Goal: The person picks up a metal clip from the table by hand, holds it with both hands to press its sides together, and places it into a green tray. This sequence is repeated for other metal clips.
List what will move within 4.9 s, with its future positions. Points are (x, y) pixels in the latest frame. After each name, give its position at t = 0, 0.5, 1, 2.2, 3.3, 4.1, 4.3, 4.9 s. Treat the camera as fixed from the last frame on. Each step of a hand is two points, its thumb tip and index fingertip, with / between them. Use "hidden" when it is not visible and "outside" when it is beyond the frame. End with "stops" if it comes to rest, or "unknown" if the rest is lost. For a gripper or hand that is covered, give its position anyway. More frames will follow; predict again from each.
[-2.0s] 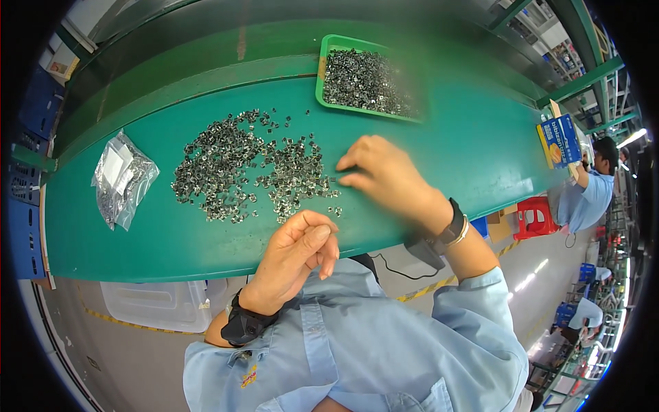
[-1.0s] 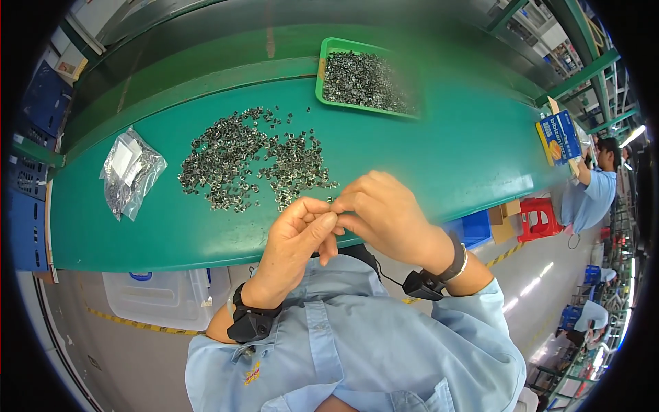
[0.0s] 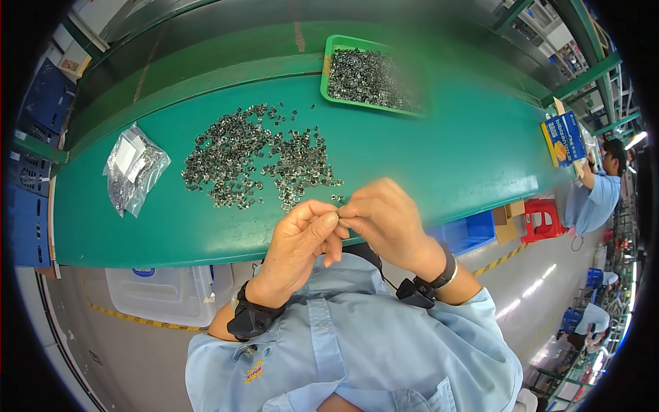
small metal clip: (339, 215) (343, 225) (349, 222) (352, 231) hidden hidden hidden hidden
small metal clip: (339, 182) (339, 182) (339, 182) (339, 182) (342, 184) (348, 196) (344, 201) (340, 209)
left hand: (326, 215)/(338, 217) (331, 219)/(335, 225) (335, 217)/(342, 224) (341, 222)/(344, 233) (337, 222)/(349, 223) (336, 204)/(342, 200) (338, 204)/(345, 201) (328, 208)/(341, 211)
right hand: (347, 221)/(347, 211) (348, 229)/(351, 220) (354, 228)/(358, 218) (358, 235)/(360, 229) (355, 187)/(352, 181) (361, 199)/(359, 189) (352, 213)/(354, 201) (345, 220)/(347, 208)

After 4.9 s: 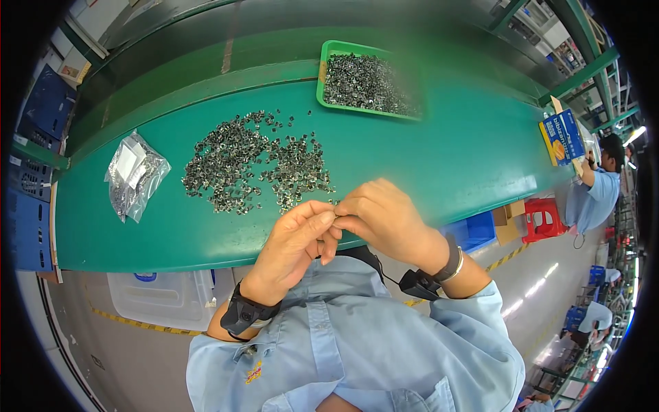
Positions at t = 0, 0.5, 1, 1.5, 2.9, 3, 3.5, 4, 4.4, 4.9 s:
small metal clip: (336, 213) (337, 216) (340, 225) (344, 222) (346, 226) (347, 225) (345, 225) hidden hidden hidden
left hand: (325, 213)/(338, 215) (327, 214)/(339, 219) (327, 219)/(332, 225) (333, 217)/(336, 227) (333, 222)/(338, 228) (335, 225)/(340, 228) (333, 225)/(338, 228) (296, 208)/(308, 202) (299, 209)/(310, 205) (316, 212)/(323, 207)
right hand: (342, 224)/(343, 212) (346, 221)/(347, 212) (344, 230)/(345, 220) (350, 226)/(352, 221) (351, 231)/(355, 225) (351, 230)/(354, 225) (350, 231)/(352, 225) (395, 99)/(399, 99) (352, 203)/(346, 195) (355, 195)/(353, 187)

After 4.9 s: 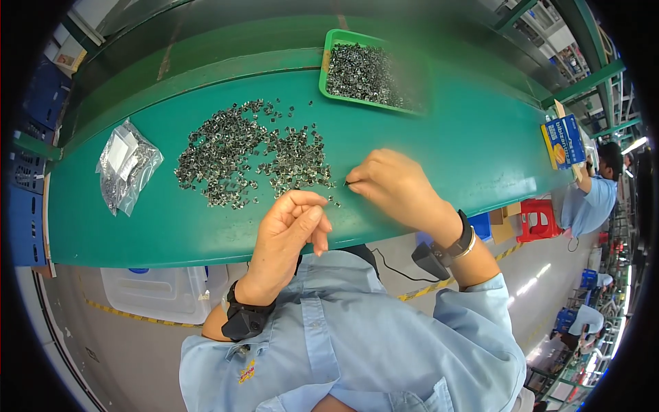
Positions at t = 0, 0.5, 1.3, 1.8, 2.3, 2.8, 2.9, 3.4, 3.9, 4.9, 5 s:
small metal clip: (347, 183) (334, 208) (338, 218) (341, 228) (345, 230) (344, 236) (345, 234) (346, 225) hidden hidden hidden
left hand: (316, 208)/(323, 204) (323, 206)/(331, 208) (326, 213)/(332, 218) (331, 227)/(334, 230) (331, 224)/(336, 231) (331, 231)/(334, 236) (333, 230)/(334, 235) (332, 221)/(339, 228) (298, 203)/(312, 204) (328, 215)/(337, 218) (327, 214)/(334, 219)
right hand: (356, 191)/(354, 182) (342, 215)/(340, 203) (344, 224)/(345, 213) (345, 237)/(349, 228) (350, 237)/(353, 231) (347, 241)/(350, 237) (346, 241)/(349, 236) (347, 231)/(352, 226) (403, 99)/(404, 94) (346, 217)/(344, 208) (343, 217)/(341, 209)

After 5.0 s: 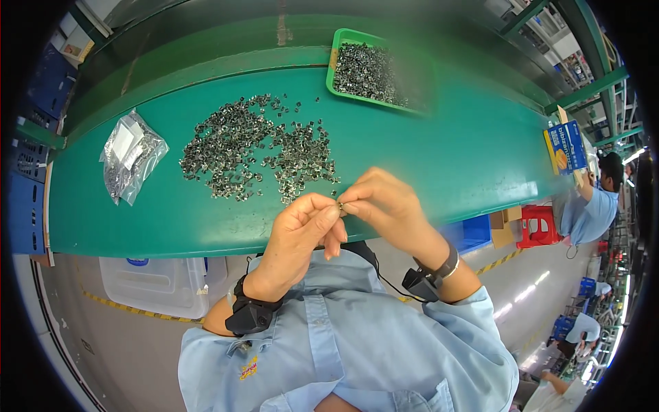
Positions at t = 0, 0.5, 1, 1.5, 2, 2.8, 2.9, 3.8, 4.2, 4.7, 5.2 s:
small metal clip: (341, 207) (340, 207) (342, 211) (343, 219) (346, 215) (348, 226) (349, 223) hidden hidden hidden hidden
small metal clip: hidden hidden hidden hidden hidden hidden hidden hidden (342, 174) (346, 189) (343, 203)
left hand: (331, 209)/(337, 214) (329, 210)/(334, 214) (331, 209)/(338, 216) (331, 212)/(338, 219) (334, 210)/(339, 216) (334, 218)/(337, 225) (337, 217)/(339, 223) (304, 198)/(315, 195) (297, 196)/(307, 193) (317, 199)/(326, 198) (331, 203)/(340, 206)
right hand: (346, 212)/(345, 203) (345, 215)/(349, 203) (348, 219)/(350, 208) (347, 224)/(350, 213) (348, 221)/(353, 210) (351, 231)/(353, 226) (350, 229)/(353, 223) (404, 117)/(406, 117) (356, 172)/(357, 164) (350, 198)/(343, 167) (353, 214)/(333, 183)

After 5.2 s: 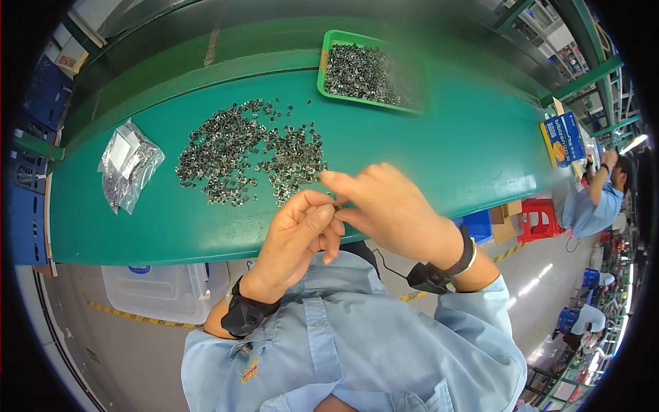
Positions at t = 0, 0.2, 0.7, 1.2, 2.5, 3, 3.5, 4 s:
small metal clip: (337, 205) (335, 212) (333, 216) (334, 216) (342, 228) (340, 226) (340, 221) hidden
left hand: (325, 205)/(333, 207) (321, 207)/(333, 211) (320, 209)/(327, 215) (322, 210)/(331, 218) (327, 221)/(334, 228) (328, 218)/(330, 227) (326, 213)/(331, 223) (285, 197)/(297, 197)
right hand: (347, 215)/(325, 186) (343, 217)/(343, 203) (342, 223)/(342, 212) (344, 223)/(343, 215) (345, 233)/(350, 228) (342, 230)/(345, 226) (342, 225)/(347, 221) (394, 95)/(397, 93)

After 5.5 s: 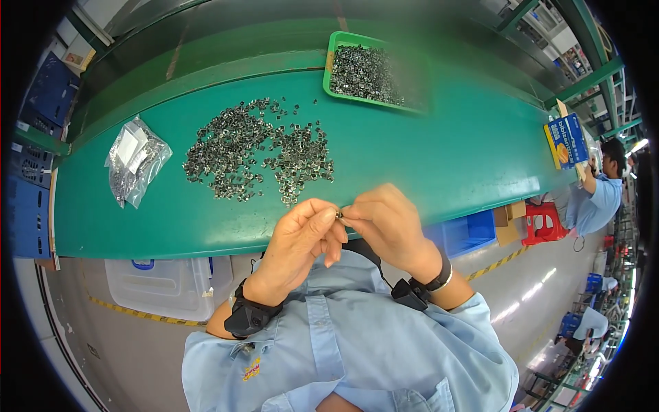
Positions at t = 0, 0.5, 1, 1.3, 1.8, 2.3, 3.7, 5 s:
small metal clip: (340, 214) (342, 221) (344, 217) (349, 226) (347, 229) (350, 223) (359, 187) hidden
left hand: (326, 210)/(337, 216) (330, 214)/(333, 220) (334, 212)/(335, 219) (333, 216)/(341, 224) (332, 218)/(343, 224) (339, 215)/(342, 223) (328, 199)/(339, 206) (328, 200)/(338, 200)
right hand: (349, 221)/(351, 212) (346, 228)/(349, 220) (350, 222)/(352, 215) (350, 231)/(355, 224) (350, 232)/(354, 226) (353, 228)/(355, 223) (368, 188)/(369, 184) (348, 207)/(351, 197)

